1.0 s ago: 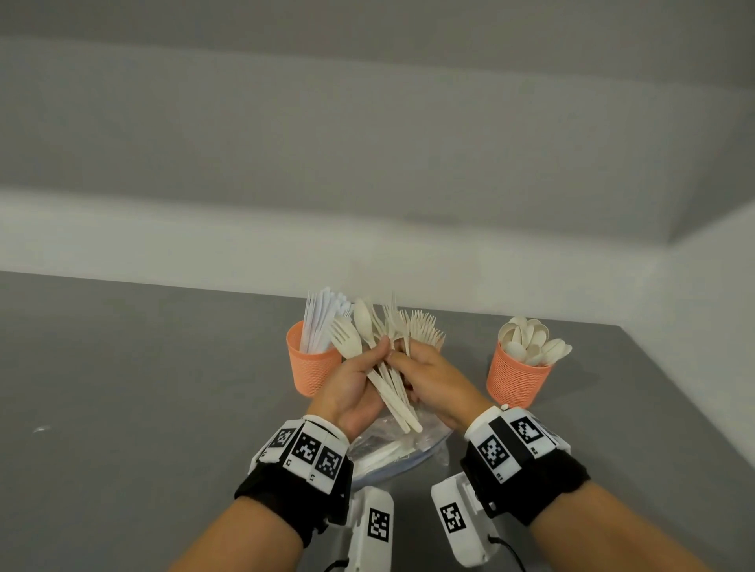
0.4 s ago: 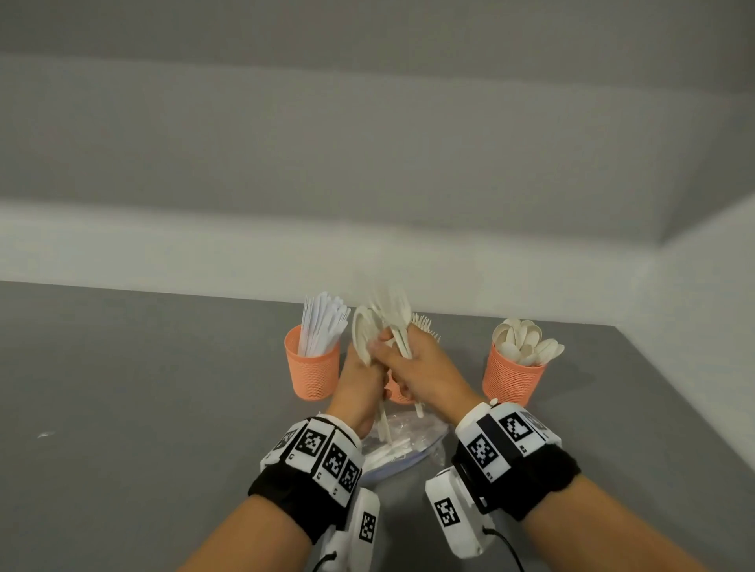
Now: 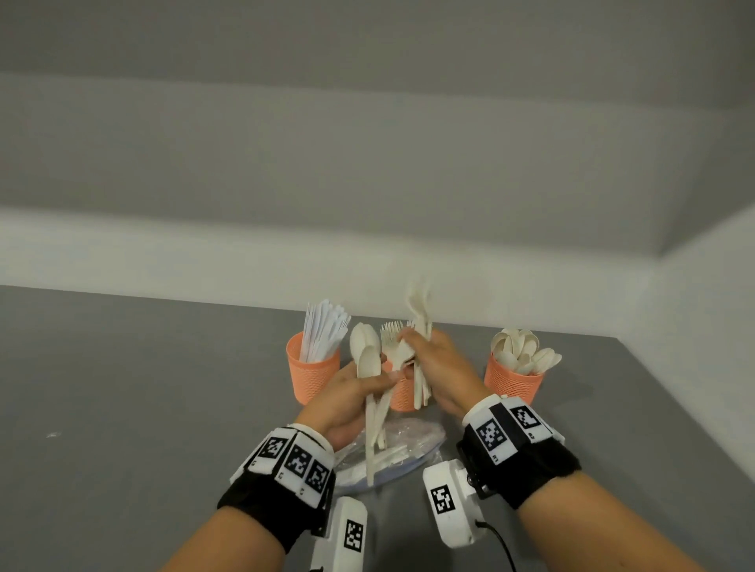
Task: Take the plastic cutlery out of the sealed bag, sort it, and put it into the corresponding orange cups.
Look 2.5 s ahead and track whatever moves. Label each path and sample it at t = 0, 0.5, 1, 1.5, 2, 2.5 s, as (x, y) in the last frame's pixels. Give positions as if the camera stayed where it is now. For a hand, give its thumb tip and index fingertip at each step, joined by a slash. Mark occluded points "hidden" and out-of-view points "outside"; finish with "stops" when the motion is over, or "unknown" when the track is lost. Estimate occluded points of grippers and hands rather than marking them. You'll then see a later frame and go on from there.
bunch of white plastic spoons: (370, 389) (327, 358) (337, 347) (341, 342) (344, 343) (346, 346)
bunch of white plastic forks: (421, 342) (488, 265) (443, 294) (432, 294) (430, 310) (425, 322)
left hand: (400, 378)/(405, 363) (328, 329)/(340, 337) (337, 319)/(346, 324) (342, 317)/(351, 321) (346, 317)/(354, 322) (350, 320)/(359, 326)
right hand: (400, 327)/(395, 343) (471, 262)/(471, 258) (421, 295)/(426, 305) (417, 282)/(418, 301) (417, 299)/(422, 288) (421, 296)/(416, 305)

